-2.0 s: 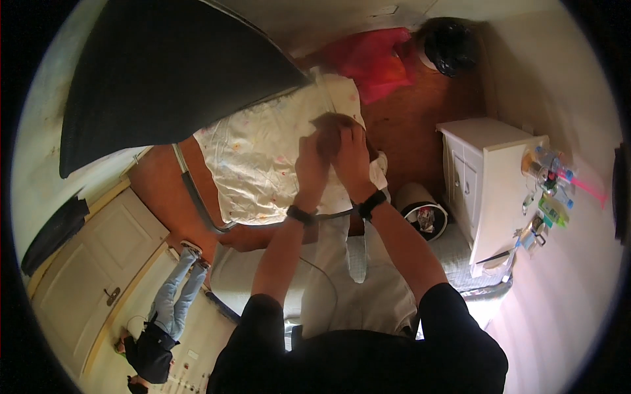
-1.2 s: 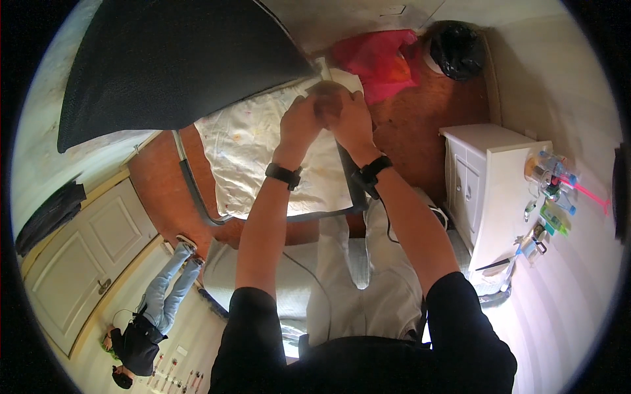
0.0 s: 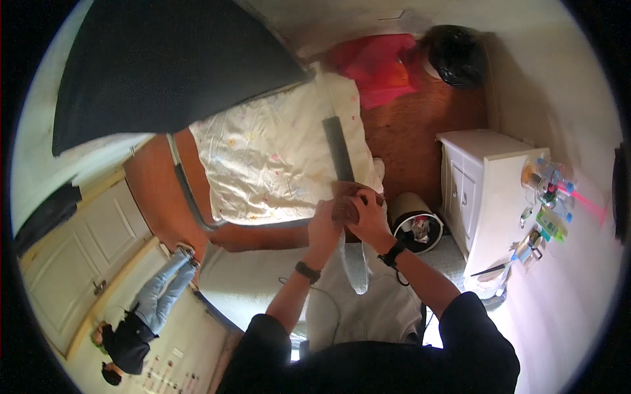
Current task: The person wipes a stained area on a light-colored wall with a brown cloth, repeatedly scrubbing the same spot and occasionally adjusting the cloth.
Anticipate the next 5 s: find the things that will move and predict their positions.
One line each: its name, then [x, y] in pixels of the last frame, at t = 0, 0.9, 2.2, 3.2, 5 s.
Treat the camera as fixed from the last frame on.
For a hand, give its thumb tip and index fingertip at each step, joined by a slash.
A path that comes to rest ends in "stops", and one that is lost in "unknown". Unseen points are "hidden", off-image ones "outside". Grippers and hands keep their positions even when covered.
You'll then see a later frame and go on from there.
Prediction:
brown cloth: [347, 201] [337, 198] [361, 185] [235, 227] [199, 175]
left hand: [343, 216]/[338, 202] [333, 207]/[328, 198] [353, 194]/[349, 185] [231, 238]/[229, 226] [196, 184]/[197, 174]
right hand: [347, 215]/[348, 195] [335, 212]/[342, 192] [356, 199]/[369, 181] [231, 241]/[240, 225] [189, 189]/[194, 171]

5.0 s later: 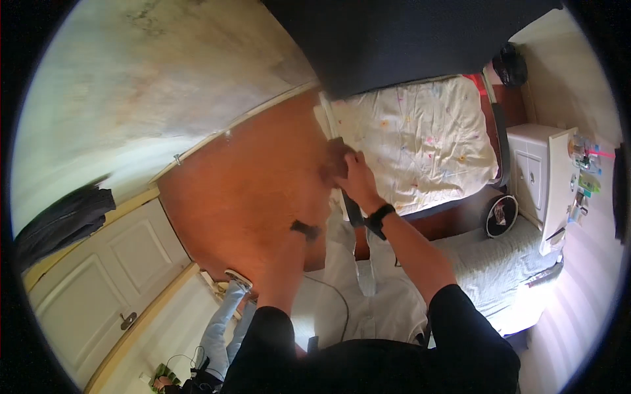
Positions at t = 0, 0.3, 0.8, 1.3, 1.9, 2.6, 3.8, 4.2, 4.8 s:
brown cloth: [335, 161] [340, 204] [389, 199] [326, 164] hidden hidden hidden hidden hidden
left hand: [325, 174]/[321, 164] [341, 213]/[333, 202] [381, 210]/[370, 198] [309, 175]/[310, 155] unknown
right hand: [325, 177]/[335, 153] [340, 217]/[345, 200] [387, 204]/[394, 189] [315, 177]/[335, 159] unknown

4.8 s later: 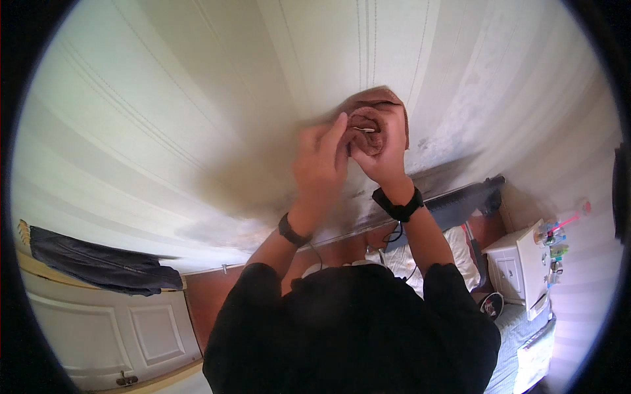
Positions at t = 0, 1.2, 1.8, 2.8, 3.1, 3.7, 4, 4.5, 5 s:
brown cloth: [371, 123] [325, 186] [323, 174] [292, 189] [263, 204] [236, 196] [259, 204] [242, 222] [291, 208]
left hand: [341, 142]/[342, 114] [308, 204]/[302, 176] [306, 187]/[297, 169] [277, 201]/[267, 184] [255, 216]/[245, 200] [227, 208]/[212, 193] [247, 215]/[238, 200] [237, 231]/[229, 220] [278, 218]/[271, 204]
right hand: [354, 136]/[362, 110] [321, 203]/[322, 173] [314, 183]/[321, 162] [282, 196]/[288, 179] [252, 214]/[260, 193] [233, 205]/[226, 189] [255, 209]/[251, 197] [233, 231]/[230, 215] [280, 219]/[281, 203]

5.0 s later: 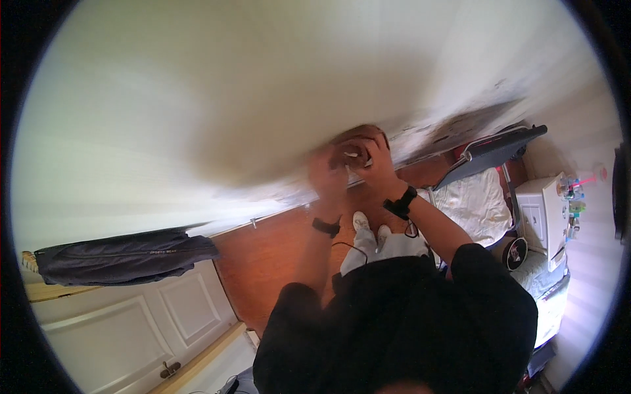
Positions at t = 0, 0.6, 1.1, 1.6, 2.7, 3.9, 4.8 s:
brown cloth: [356, 148] [377, 151] [357, 162] [332, 167] [348, 159] [360, 159] [327, 157]
left hand: [336, 160]/[331, 144] [357, 161]/[356, 147] [344, 170]/[341, 161] [322, 173]/[317, 167] [337, 165]/[334, 160] [349, 164]/[348, 157] [316, 165]/[312, 161]
right hand: [345, 161]/[346, 142] [369, 155]/[374, 144] [354, 166]/[358, 157] [331, 177]/[333, 163] [345, 164]/[348, 155] [353, 162]/[359, 153] [323, 166]/[327, 154]

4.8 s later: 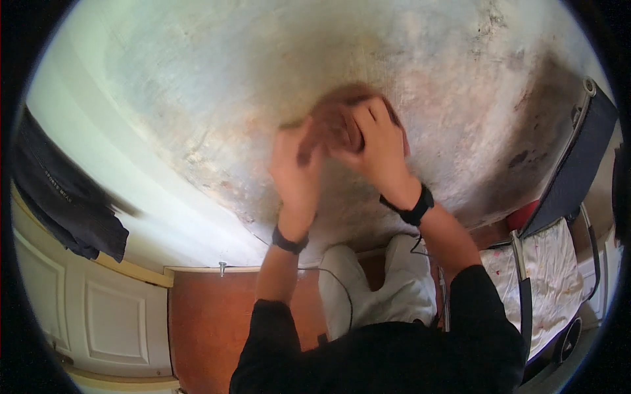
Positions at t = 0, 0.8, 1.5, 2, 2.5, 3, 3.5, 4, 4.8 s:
brown cloth: [341, 123] [376, 146] [397, 182] [453, 130] [455, 174] [464, 139] [480, 166] [465, 133] [445, 184]
left hand: [318, 145]/[310, 121] [356, 159]/[351, 137] [378, 190]/[378, 171] [434, 139]/[436, 119] [439, 181]/[441, 165] [449, 147]/[453, 124] [468, 171]/[472, 155] [447, 141]/[451, 120] [428, 193]/[434, 174]
right hand: [330, 145]/[342, 110] [370, 157]/[377, 132] [387, 185]/[396, 170] [443, 139]/[455, 118] [444, 177]/[452, 163] [456, 142]/[468, 126] [472, 164]/[480, 155] [452, 132]/[464, 117] [433, 183]/[444, 171]

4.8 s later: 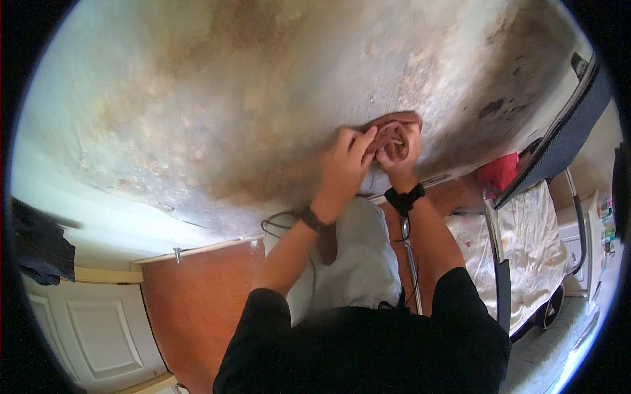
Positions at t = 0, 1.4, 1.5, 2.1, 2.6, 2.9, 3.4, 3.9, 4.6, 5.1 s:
brown cloth: [392, 137] [405, 125] [392, 111] [239, 82] [265, 128] [290, 151] [231, 89] hidden hidden hidden
left hand: [372, 149]/[376, 126] [389, 128]/[399, 108] [367, 122]/[378, 99] [222, 113]/[203, 84] [249, 154]/[233, 124] [273, 172]/[257, 145] [212, 126]/[186, 84] unknown
right hand: [377, 137]/[390, 121] [394, 121]/[408, 108] [376, 109]/[392, 94] [231, 102]/[248, 63] [249, 150]/[255, 110] [278, 162]/[282, 138] [211, 113]/[227, 61] unknown

